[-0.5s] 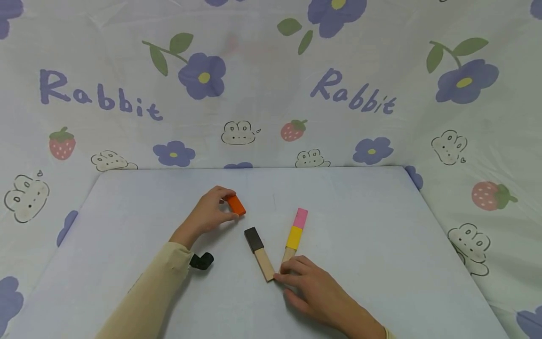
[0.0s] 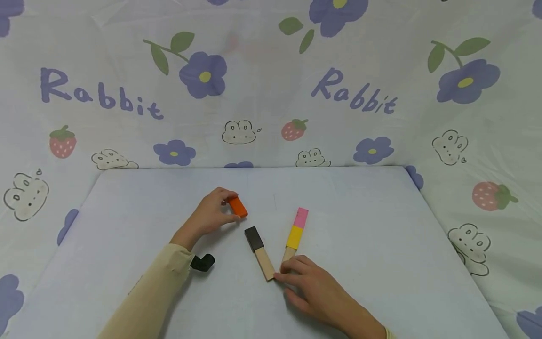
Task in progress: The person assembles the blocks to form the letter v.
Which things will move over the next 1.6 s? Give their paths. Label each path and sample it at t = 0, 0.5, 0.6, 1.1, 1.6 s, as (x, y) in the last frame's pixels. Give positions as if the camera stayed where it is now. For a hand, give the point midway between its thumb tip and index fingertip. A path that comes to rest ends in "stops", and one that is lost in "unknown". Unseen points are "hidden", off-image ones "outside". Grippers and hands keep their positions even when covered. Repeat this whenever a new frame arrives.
orange block: (238, 207) (241, 210) (243, 211) (243, 216) (245, 218)
left hand: (247, 203) (249, 206) (251, 207) (252, 211) (253, 213)

